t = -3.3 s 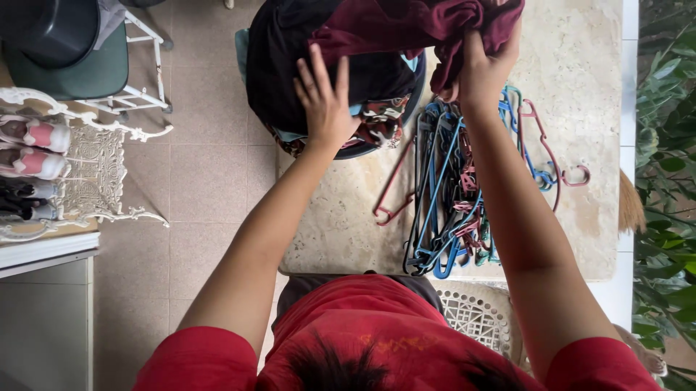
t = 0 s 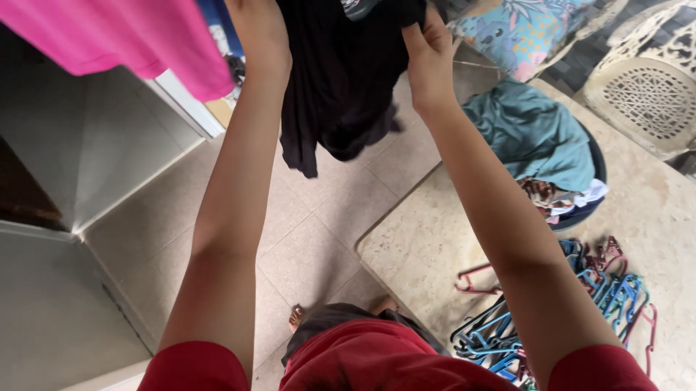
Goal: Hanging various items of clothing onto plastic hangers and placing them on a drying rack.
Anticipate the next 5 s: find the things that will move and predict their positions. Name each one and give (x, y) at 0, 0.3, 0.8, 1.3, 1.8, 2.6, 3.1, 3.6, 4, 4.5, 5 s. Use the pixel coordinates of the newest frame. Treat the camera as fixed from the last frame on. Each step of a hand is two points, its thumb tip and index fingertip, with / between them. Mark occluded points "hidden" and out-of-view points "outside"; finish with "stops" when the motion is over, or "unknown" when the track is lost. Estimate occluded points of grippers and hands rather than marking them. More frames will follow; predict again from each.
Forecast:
black shorts: (343, 71) (324, 156) (324, 197) (324, 210) (339, 194) (290, 172) (305, 161) (298, 193) (310, 179) (332, 183) (317, 181)
right hand: (407, 16)/(395, 13) (341, 81)/(336, 88) (307, 155)/(308, 161) (359, 193)/(358, 185) (326, 185)/(315, 183) (312, 156)/(289, 151) (345, 127)/(319, 108) (347, 193)/(342, 189) (306, 184)/(305, 181) (319, 161)/(308, 169) (314, 159)/(301, 162)

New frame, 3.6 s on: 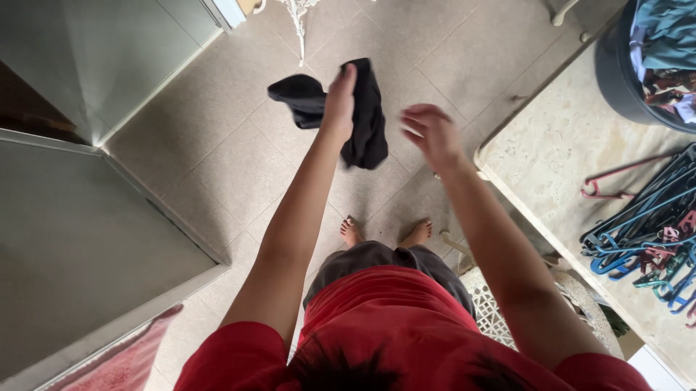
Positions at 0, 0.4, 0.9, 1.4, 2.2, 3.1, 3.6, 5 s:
black shorts: (353, 114) (376, 96) (409, 100) (383, 99) (351, 58) (383, 97) (386, 92) (378, 89)
left hand: (347, 67)/(348, 73) (416, 108)/(400, 106) (413, 93)/(411, 71) (356, 40)/(346, 42) (361, 21)/(366, 3) (328, 69)/(323, 69) (319, 81)/(316, 82) (321, 31)/(309, 11)
right hand: (425, 113)/(417, 109) (369, 102)/(366, 99) (397, 71)/(382, 82) (397, 67)/(378, 71) (367, 87)/(368, 83) (463, 45)/(456, 40) (464, 78)/(470, 56) (447, 83)/(435, 88)

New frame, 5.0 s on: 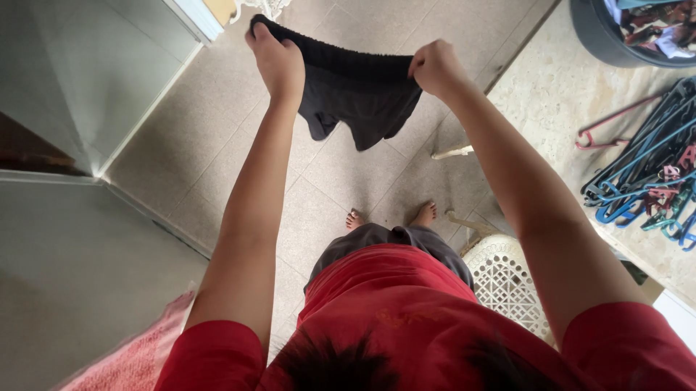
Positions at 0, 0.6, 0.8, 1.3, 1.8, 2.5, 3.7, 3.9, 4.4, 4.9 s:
black shorts: (353, 92) (445, 143) (504, 156) (627, 174) (637, 155) (587, 108) (373, 84) (386, 99) (447, 96) (405, 99)
teal plastic hanger: hidden hidden hidden hidden outside outside outside (437, 1) (458, 7) outside
left hand: (285, 47)/(269, 30) (473, 109)/(469, 98) (550, 121)/(546, 113) outside/(686, 126) outside/(694, 107) (623, 49)/(621, 20) outside outside (339, 36)/(325, 10) (363, 23)/outside
right hand: (422, 73)/(410, 81) (488, 92)/(492, 71) (596, 104)/(589, 94) (672, 184)/(675, 179) (692, 168)/outside outside (476, 2)/(454, 44) outside/(468, 38) (457, 24)/(463, 1) outside

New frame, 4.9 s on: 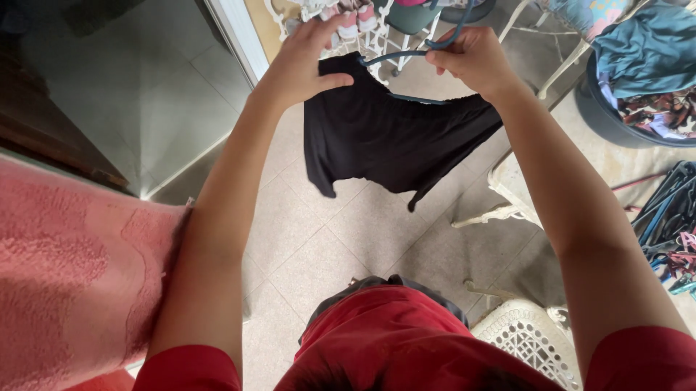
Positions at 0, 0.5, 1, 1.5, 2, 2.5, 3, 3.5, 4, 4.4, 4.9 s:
black shorts: (386, 136) (406, 135) (462, 87) (511, 47) outside outside outside outside outside outside outside
teal plastic hanger: (424, 63) (435, 44) outside outside outside outside outside outside outside outside outside
left hand: (350, 77)/(347, 31) (349, 46)/(341, 39) outside outside outside outside outside outside outside outside outside
right hand: (427, 57)/(429, 55) (462, 31)/(459, 24) outside outside outside outside outside outside outside outside outside

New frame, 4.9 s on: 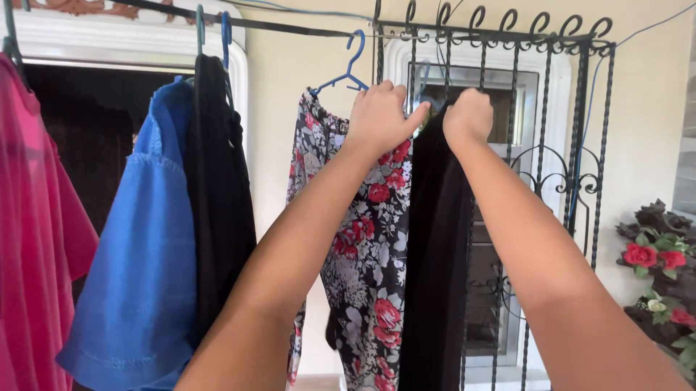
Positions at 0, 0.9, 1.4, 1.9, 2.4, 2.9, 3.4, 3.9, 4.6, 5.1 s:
black shorts: (438, 250) (448, 236) (438, 238) (443, 246) (457, 283) (457, 283) (457, 283) hidden hidden hidden
teal plastic hanger: (426, 87) (407, 74) (405, 82) (391, 76) hidden hidden hidden hidden hidden hidden
left hand: (427, 108)/(400, 104) (417, 112)/(395, 110) (416, 113)/(395, 107) (417, 109)/(396, 92) (451, 129)/(441, 87) (623, 360)/(598, 287) outside unknown
right hand: (454, 106)/(461, 107) (446, 67)/(455, 63) (440, 70)/(450, 67) (437, 77)/(446, 71) (466, 111)/(479, 94) outside unknown

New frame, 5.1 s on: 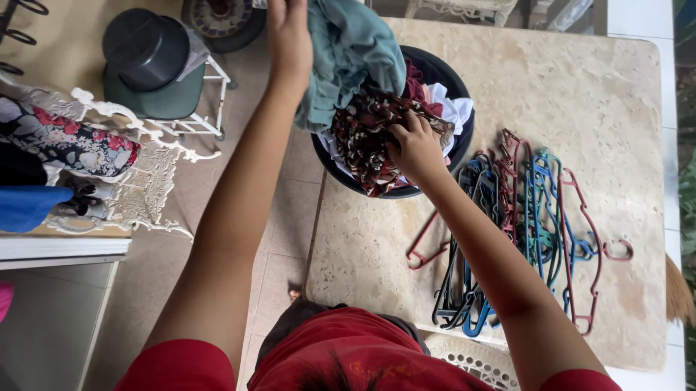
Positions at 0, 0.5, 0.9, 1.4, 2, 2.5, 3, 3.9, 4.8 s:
teal garment: (346, 54) (269, 84) (210, 164) (200, 223) (182, 246) (203, 276) (189, 266) (194, 287) (199, 279)
left hand: outside (173, 11)/(187, 3) (148, 130)/(161, 133) (160, 218)/(169, 223) (144, 203)/(156, 195) (182, 268)/(177, 250) (194, 260)/(197, 252) (141, 252)/(144, 257) (160, 266)/(165, 266)
right hand: (388, 145)/(389, 126) (316, 107)/(323, 99) (242, 144)/(243, 138) (224, 153)/(215, 157) (189, 296)/(199, 269) (189, 222)/(176, 225) (166, 217)/(146, 224) (214, 240)/(208, 236) (214, 245)/(202, 245)

